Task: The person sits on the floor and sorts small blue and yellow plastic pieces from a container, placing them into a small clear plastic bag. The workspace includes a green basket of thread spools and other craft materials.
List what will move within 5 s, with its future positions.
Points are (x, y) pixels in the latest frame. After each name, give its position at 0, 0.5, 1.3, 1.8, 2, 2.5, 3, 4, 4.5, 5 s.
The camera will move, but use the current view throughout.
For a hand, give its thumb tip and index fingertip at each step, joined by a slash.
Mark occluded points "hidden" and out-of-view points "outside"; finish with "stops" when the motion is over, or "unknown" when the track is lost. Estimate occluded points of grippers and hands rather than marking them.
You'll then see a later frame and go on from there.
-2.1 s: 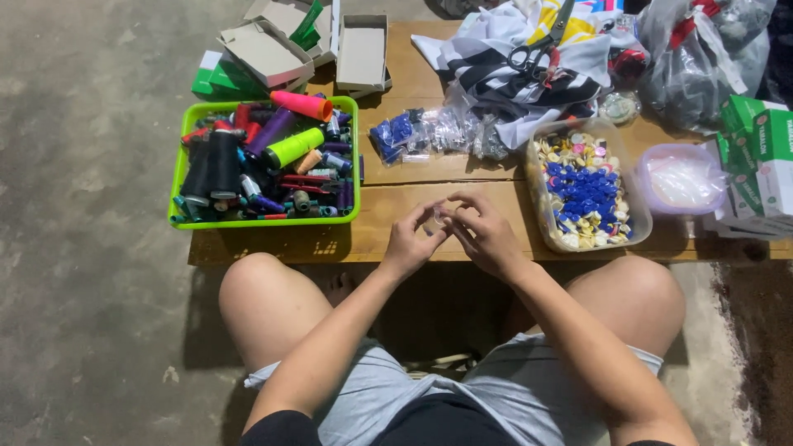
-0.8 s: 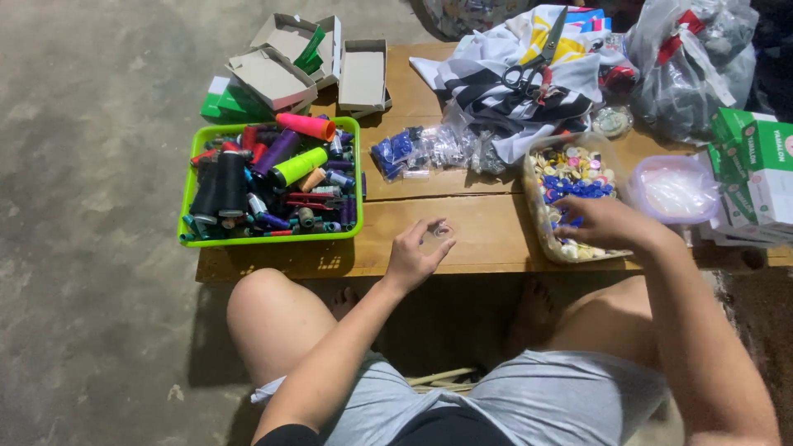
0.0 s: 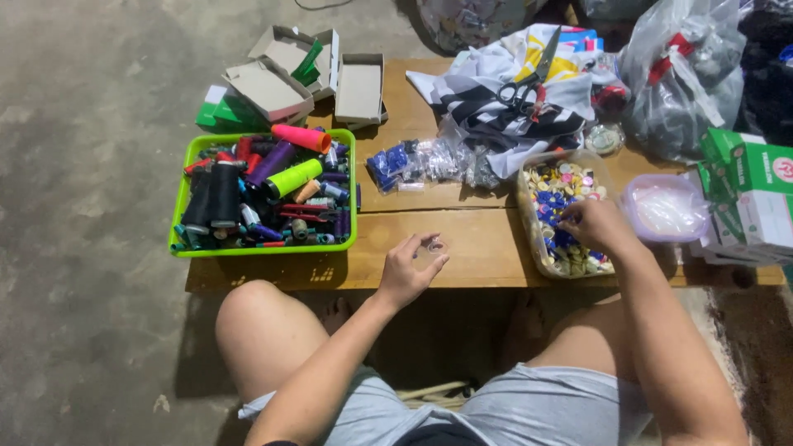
small blue button: hidden hidden hidden hidden hidden hidden hidden hidden (460, 253) (442, 249)
right hand: (559, 227)/(558, 219) (560, 225)/(559, 216) (558, 222)/(554, 216) (559, 223)/(558, 216) (558, 221)/(558, 214) (560, 220)/(558, 215) (557, 226)/(557, 219) (561, 221)/(560, 215) (460, 256)/(459, 247) (452, 249)/(450, 248)

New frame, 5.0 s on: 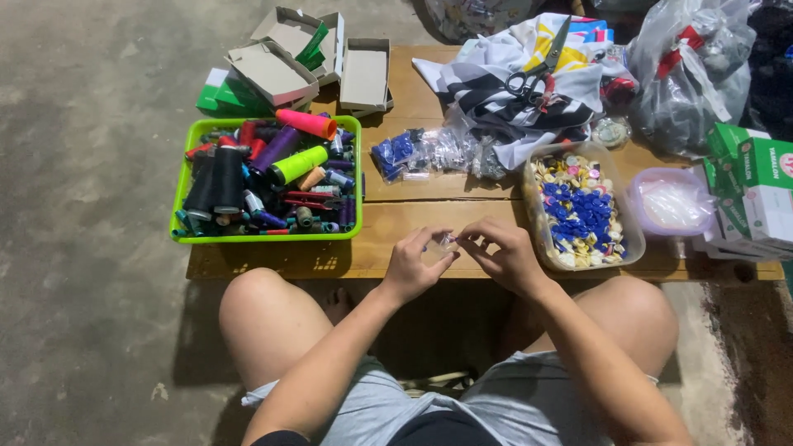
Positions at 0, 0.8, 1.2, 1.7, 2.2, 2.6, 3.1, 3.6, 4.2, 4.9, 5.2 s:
small clear plastic bag: (440, 244) (438, 243) (439, 245) (439, 242) (439, 243) (438, 242) (439, 242) (439, 242) (438, 244) (436, 240) (452, 224)
left hand: (453, 255)/(452, 231) (455, 252)/(451, 229) (456, 254)/(450, 232) (455, 254)/(450, 231) (454, 254)/(449, 233) (454, 254)/(448, 231) (455, 253)/(451, 230) (456, 252)/(449, 231) (454, 254)/(449, 231) (455, 251)/(443, 221) (449, 239)/(449, 228)
right hand: (462, 239)/(460, 238) (495, 214)/(498, 211) (560, 230)/(568, 214) (564, 228)/(567, 222) (581, 217)/(586, 223) (570, 214)/(575, 214) (516, 203)/(514, 196) (456, 228)/(458, 227) (450, 237)/(450, 237) (452, 229)/(454, 235) (475, 203)/(472, 211)

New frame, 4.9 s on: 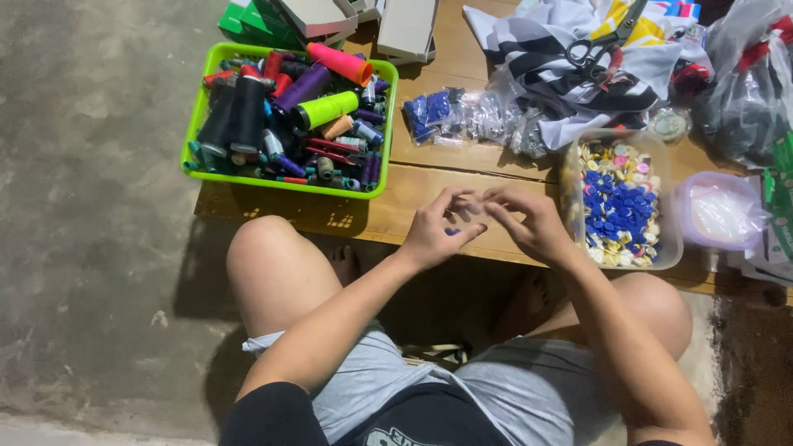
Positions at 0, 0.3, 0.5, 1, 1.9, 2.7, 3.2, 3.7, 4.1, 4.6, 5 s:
small clear plastic bag: (465, 213) (484, 199) (484, 196) (464, 212) (465, 215) (453, 207) (461, 210) (493, 199) (474, 175) (458, 188) (451, 188)
left hand: (482, 228)/(476, 194) (478, 215)/(479, 202) (469, 206)/(473, 192) (483, 230)/(475, 190) (481, 234)/(479, 195) (469, 210)/(473, 180) (479, 223)/(474, 187) (514, 224)/(516, 182) (500, 192)/(494, 159) (477, 206)/(473, 177) (468, 202)/(466, 175)
right hand: (485, 204)/(485, 211) (515, 180)/(510, 188) (511, 178)/(507, 186) (483, 206)/(477, 200) (479, 214)/(473, 204) (594, 224)/(597, 210) (608, 208)/(609, 201) (604, 209)/(597, 209) (607, 202)/(598, 197) (617, 209)/(599, 206) (548, 170)/(556, 152)

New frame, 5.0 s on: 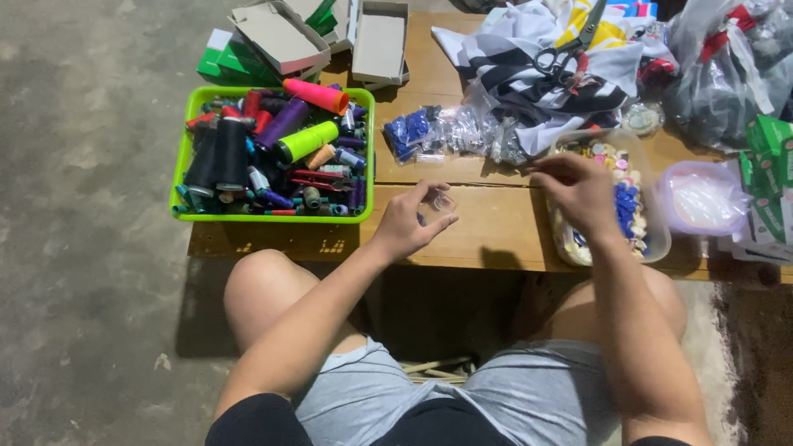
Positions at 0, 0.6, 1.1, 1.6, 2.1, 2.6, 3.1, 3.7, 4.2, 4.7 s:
small clear plastic bag: (435, 206) (446, 214) (443, 209) (447, 218) stops
left hand: (453, 218)/(449, 191) (459, 228)/(460, 199) (460, 221)/(454, 198) (464, 228)/(458, 207) stops
right hand: (528, 178)/(533, 160) (459, 209)/(463, 197) (510, 188)/(507, 176) (593, 215)/(598, 206) (580, 229)/(572, 210) (591, 228)/(575, 221) (609, 218)/(585, 211) (602, 216)/(591, 214) (552, 187)/(551, 173) (458, 213)/(460, 211)

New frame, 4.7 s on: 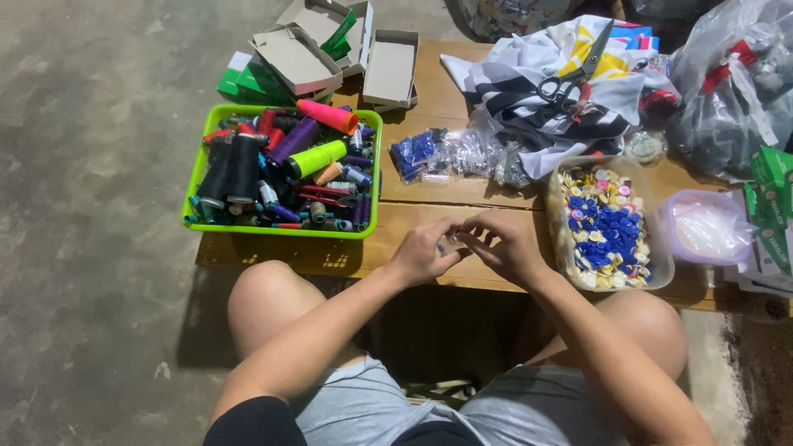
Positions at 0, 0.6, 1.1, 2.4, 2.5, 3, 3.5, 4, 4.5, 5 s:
small clear plastic bag: (450, 242) (446, 233) (444, 229) (466, 234) (464, 235) (449, 231) (465, 224) (469, 238) (471, 254) (458, 239)
left hand: (465, 255)/(465, 230) (460, 245)/(458, 219) (459, 236)/(460, 215) (490, 246)/(480, 221) (479, 247)/(479, 218) (470, 240)/(466, 212) (463, 242)/(466, 233) (479, 259)/(474, 214) (486, 270)/(485, 233) (474, 248)/(470, 226)
right hand: (458, 234)/(460, 231) (524, 210)/(525, 203) (575, 250)/(578, 238) (466, 220)/(473, 210) (472, 222)/(477, 214) (465, 233)/(468, 230) (489, 214)/(488, 215) (486, 230)/(486, 234) (482, 249)/(479, 253) (550, 213)/(552, 204)

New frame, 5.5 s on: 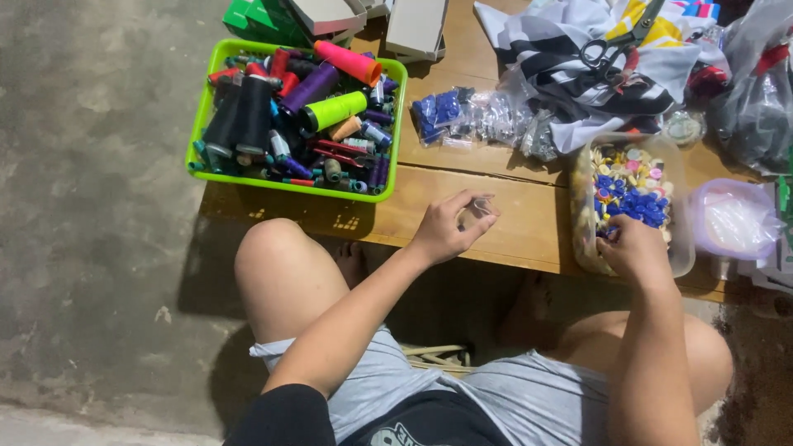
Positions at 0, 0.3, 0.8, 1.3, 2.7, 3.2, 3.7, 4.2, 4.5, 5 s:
small clear plastic bag: (476, 212) (476, 211) (476, 211) (475, 212) (467, 211) (474, 216) (476, 215) (480, 216) (482, 220) (483, 227)
left hand: (492, 219)/(492, 197) (492, 219)/(492, 198) (492, 221)/(492, 198) (493, 220)/(491, 198) (486, 221)/(480, 196) (489, 225)/(488, 200) (491, 225)/(490, 199) (493, 227)/(493, 200) (496, 231)/(497, 205) (496, 239)/(498, 214)
right hand: (599, 244)/(605, 229) (605, 231)/(605, 228) (607, 230)/(612, 232) (607, 226)/(608, 229) (644, 236)/(646, 218) (596, 199)/(600, 185) (617, 200)/(618, 196) (644, 193)/(645, 184) (651, 212)/(643, 204) (601, 193)/(602, 183)

